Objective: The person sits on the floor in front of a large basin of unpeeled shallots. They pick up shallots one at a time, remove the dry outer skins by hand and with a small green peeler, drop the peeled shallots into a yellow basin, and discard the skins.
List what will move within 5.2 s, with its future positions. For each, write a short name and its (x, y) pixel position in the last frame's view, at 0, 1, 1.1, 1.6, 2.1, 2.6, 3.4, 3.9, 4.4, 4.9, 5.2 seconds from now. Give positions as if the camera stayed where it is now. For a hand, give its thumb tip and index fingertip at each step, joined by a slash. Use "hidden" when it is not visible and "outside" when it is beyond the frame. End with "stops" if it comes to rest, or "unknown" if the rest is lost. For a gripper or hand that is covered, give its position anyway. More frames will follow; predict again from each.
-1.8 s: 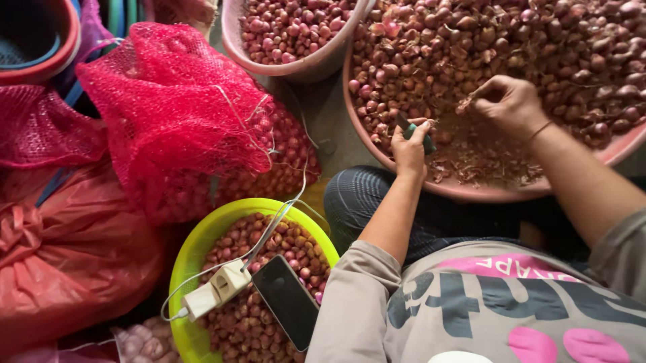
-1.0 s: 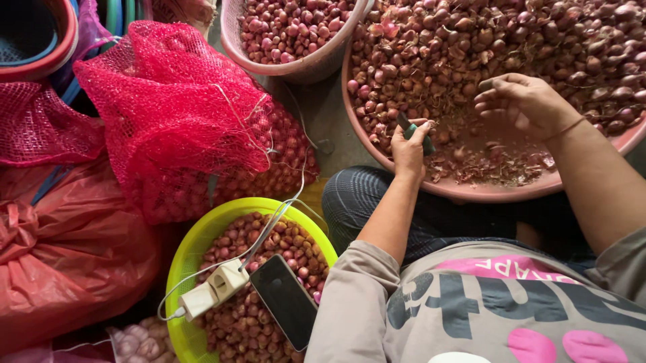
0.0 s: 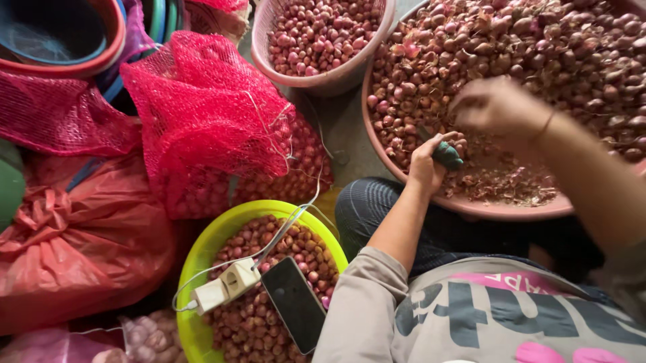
small green-handled peeling knife: (444, 152) (481, 137) (483, 136) (472, 152) (472, 153) (474, 155) (493, 149) (503, 152) (493, 154) (474, 160) (472, 160)
small red shallot: hidden (464, 145) (464, 145) (457, 149) (460, 150) (465, 154) (463, 160) hidden hidden hidden hidden
left hand: (438, 130)/(456, 127) (459, 145)/(461, 138) (458, 146)/(460, 140) (453, 146)/(452, 143) (456, 150)/(456, 147) (461, 157)/(459, 153) (468, 170)/(464, 155) (462, 189)/(460, 180) (461, 159)/(462, 152) (458, 158)/(454, 156) (465, 163)/(462, 160)
right hand: (456, 119)/(447, 108) (466, 145)/(466, 143) (466, 141)/(466, 143) (471, 157)/(466, 140) (472, 156)/(466, 146) (474, 157)/(466, 151) (471, 158)/(478, 135) (485, 158)/(488, 145) (477, 160)/(474, 156) stops

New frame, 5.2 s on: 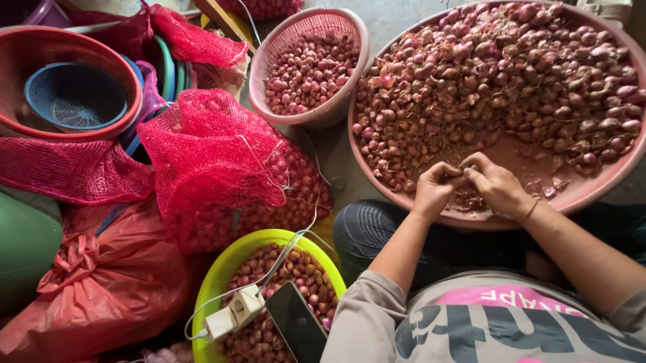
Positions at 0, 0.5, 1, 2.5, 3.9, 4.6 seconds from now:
small green-handled peeling knife: (467, 170) (467, 172) (469, 168) (473, 168) (482, 160) (494, 158)
small red shallot: (459, 173) (455, 167) (456, 166) (459, 167) (466, 174) (470, 166)
left hand: (462, 175)/(458, 172) (450, 167)/(451, 160) (451, 168)/(448, 163) (454, 169)/(453, 163) (458, 170)/(462, 167) (452, 166)/(458, 162)
right hand: (468, 171)/(465, 165) (467, 173)/(463, 161) (468, 169)/(458, 160) (474, 171)/(462, 164) (468, 168)/(472, 156) (479, 165)/(480, 147)

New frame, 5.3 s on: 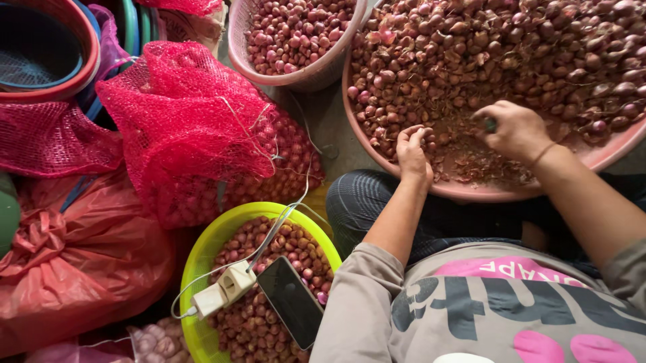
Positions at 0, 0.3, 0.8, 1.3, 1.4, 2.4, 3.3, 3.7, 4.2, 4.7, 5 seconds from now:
small green-handled peeling knife: (490, 124) (494, 123) (473, 132) (477, 125) (483, 118) (464, 137) (490, 114) (478, 127) (495, 116) (493, 120) (477, 132)
left hand: (421, 128)/(419, 125) (441, 130)/(439, 122) (443, 131)/(443, 125) (454, 130)/(454, 125) (449, 130)/(449, 125) (442, 129)/(440, 126) (445, 132)/(448, 128) (451, 134)/(453, 127) (421, 104)/(419, 99) (446, 132)/(444, 125) (456, 135)/(450, 134)
right hand: (476, 132)/(475, 116) (477, 131)/(478, 125) (465, 139)/(472, 129) (462, 132)/(462, 125) (469, 128)/(468, 114) (461, 141)/(458, 122) (473, 121)/(478, 108) (461, 136)/(461, 126) (477, 123)/(473, 107) (474, 128)/(472, 115) (458, 145)/(457, 125)

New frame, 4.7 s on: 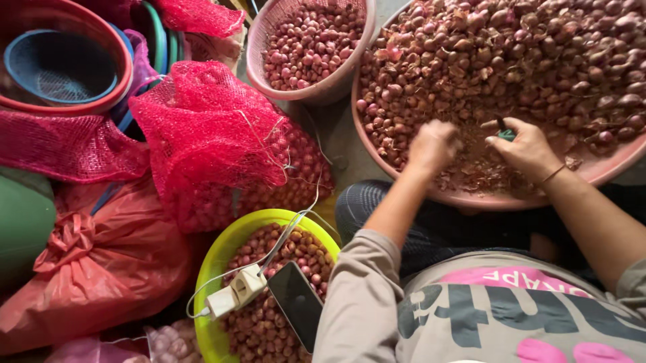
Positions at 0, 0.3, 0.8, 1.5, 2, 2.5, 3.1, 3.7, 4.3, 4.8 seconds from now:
small green-handled peeling knife: (505, 131) (488, 143) (504, 135) (487, 139) (487, 138) (486, 139) (492, 141) (480, 143) (492, 147) (486, 157)
purple-pink shallot: hidden (467, 142) (482, 144) (477, 137) (477, 137) (476, 138) (471, 138) (470, 143) (472, 146) (465, 143)
left hand: (458, 142)/(455, 136) (468, 145)/(462, 144) (485, 143)/(484, 136) (481, 133)/(476, 132) (479, 133)/(475, 133) (480, 137)/(475, 135) (471, 141)/(470, 136) (465, 144)/(465, 141) (467, 149)/(469, 142) (462, 149)/(458, 139)
right hand: (485, 138)/(484, 126) (469, 155)/(468, 135) (487, 139)/(486, 139) (490, 140)/(488, 130) (490, 140)/(484, 131) (489, 141)/(484, 137) (491, 133)/(482, 132) (484, 148)/(474, 143) (480, 149)/(481, 144) (487, 149)/(477, 138)

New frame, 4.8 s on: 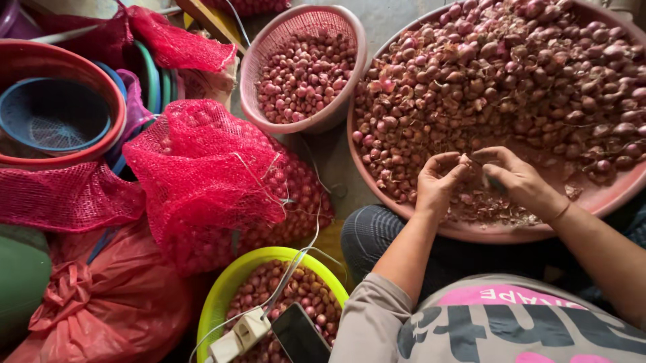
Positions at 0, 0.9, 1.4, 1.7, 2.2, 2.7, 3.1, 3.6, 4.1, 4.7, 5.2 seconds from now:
small green-handled peeling knife: (488, 174) (477, 166) (491, 170) (506, 168) (487, 173) (492, 175) (526, 131) (521, 88) (494, 159) (479, 173) (481, 173)
purple-pink shallot: hidden hidden hidden hidden hidden hidden hidden (502, 92) (476, 162) (463, 167) (467, 170)
left hand: (462, 166)/(457, 156) (462, 166)/(457, 159) (462, 170)/(463, 160) (463, 168)/(460, 159) (463, 170)/(461, 160) (468, 173)/(461, 164) (458, 173)/(457, 163) (461, 168)/(464, 158) (467, 171)/(468, 159) (463, 172)/(459, 166) (470, 175)/(466, 171)
right hand: (489, 166)/(478, 155) (480, 170)/(468, 160) (490, 165)/(479, 156) (505, 160)/(494, 150) (488, 173)/(476, 164) (484, 177)/(478, 163) (499, 129)/(505, 123) (493, 92)/(505, 81) (477, 165)/(477, 163) (479, 176)/(470, 161) (480, 172)/(475, 168)

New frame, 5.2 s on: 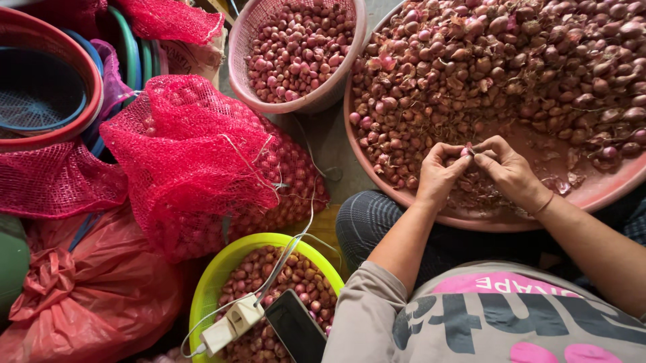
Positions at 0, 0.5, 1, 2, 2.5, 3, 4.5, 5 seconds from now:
small green-handled peeling knife: (480, 155) (487, 154) (480, 154) (485, 150) (487, 148) (490, 150) (493, 151) (512, 156)
plump pink shallot: hidden hidden hidden hidden hidden (459, 150) (468, 157) (473, 160)
left hand: (468, 158)/(465, 154) (460, 152)/(466, 147) (473, 158)/(473, 156) (387, 98)/(386, 87) (381, 109)/(378, 94) (467, 144)/(460, 149) (491, 147)/(485, 149) (488, 146)/(493, 150)
right hand: (479, 155)/(474, 150) (483, 160)/(479, 143) (484, 154)/(482, 151) (482, 142)/(473, 136) (470, 148)/(467, 141) (474, 154)/(478, 144) (496, 150)/(494, 144) (491, 164)/(495, 153)

